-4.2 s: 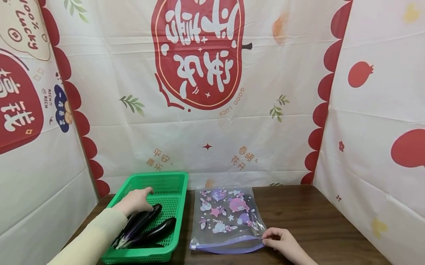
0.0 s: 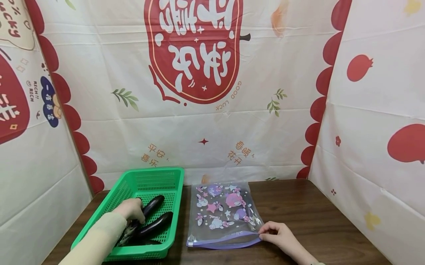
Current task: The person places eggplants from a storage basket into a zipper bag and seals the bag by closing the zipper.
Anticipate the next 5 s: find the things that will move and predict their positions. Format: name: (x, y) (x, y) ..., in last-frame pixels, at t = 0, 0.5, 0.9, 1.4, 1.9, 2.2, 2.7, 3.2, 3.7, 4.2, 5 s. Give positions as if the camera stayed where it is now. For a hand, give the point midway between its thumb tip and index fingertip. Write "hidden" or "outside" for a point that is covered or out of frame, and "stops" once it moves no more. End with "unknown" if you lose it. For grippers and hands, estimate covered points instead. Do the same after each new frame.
dark purple eggplant: (149, 209) (148, 207) (148, 206) (149, 205) (149, 205) (149, 203) (149, 203) (149, 203) (151, 201) (152, 201) (155, 200)
left hand: (150, 216) (150, 213) (150, 212) (151, 213) (151, 212) (152, 211) (150, 212) (149, 212) (153, 208) (155, 204) (158, 205)

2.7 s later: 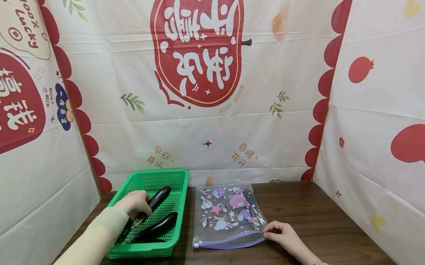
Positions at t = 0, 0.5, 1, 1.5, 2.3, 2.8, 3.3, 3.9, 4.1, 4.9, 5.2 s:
dark purple eggplant: (154, 202) (154, 202) (156, 201) (157, 201) (160, 199) (162, 197) (163, 197) (168, 194) (169, 194) (174, 196) (177, 196)
left hand: (156, 211) (154, 212) (158, 208) (160, 204) (163, 205) (164, 201) (167, 199) (172, 197) (173, 196) (178, 198) (182, 198)

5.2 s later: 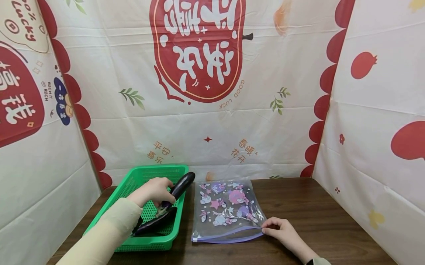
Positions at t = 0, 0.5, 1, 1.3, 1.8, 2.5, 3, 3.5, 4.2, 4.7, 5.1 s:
dark purple eggplant: (177, 191) (183, 191) (189, 193) (194, 195) (201, 200) (208, 207) (216, 213) (224, 229) (232, 243) stops
left hand: (181, 194) (189, 194) (194, 197) (197, 199) (204, 206) (211, 214) (218, 221) (226, 235) (235, 249) stops

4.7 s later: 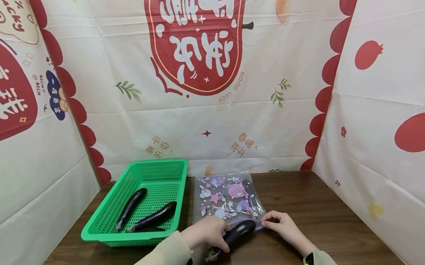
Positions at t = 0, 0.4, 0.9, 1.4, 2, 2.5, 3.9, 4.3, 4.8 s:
dark purple eggplant: (232, 236) (232, 235) (232, 233) (234, 231) (236, 230) (239, 227) (241, 224) (242, 224) (244, 220)
left hand: (236, 242) (235, 242) (238, 240) (240, 239) (245, 236) (247, 233) (248, 229) stops

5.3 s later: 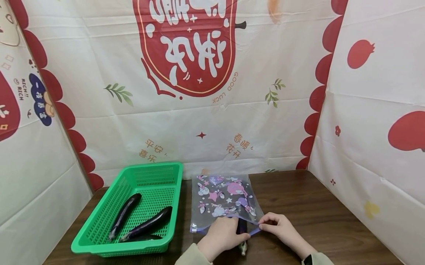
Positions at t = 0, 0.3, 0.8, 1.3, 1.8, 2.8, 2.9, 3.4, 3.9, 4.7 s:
dark purple eggplant: (242, 221) (243, 221) (242, 220) (243, 212) (243, 206) (242, 202) stops
left hand: (251, 230) (252, 237) (252, 241) (252, 233) (256, 223) (256, 234) (255, 238) (241, 249) (218, 246) (183, 212)

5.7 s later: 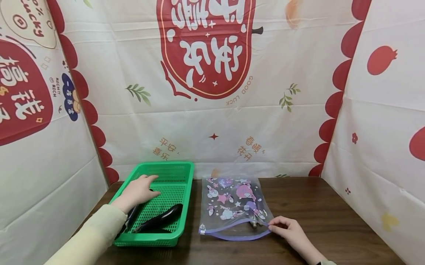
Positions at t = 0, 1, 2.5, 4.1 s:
left hand: (166, 186) (155, 195) (148, 195) (150, 204)

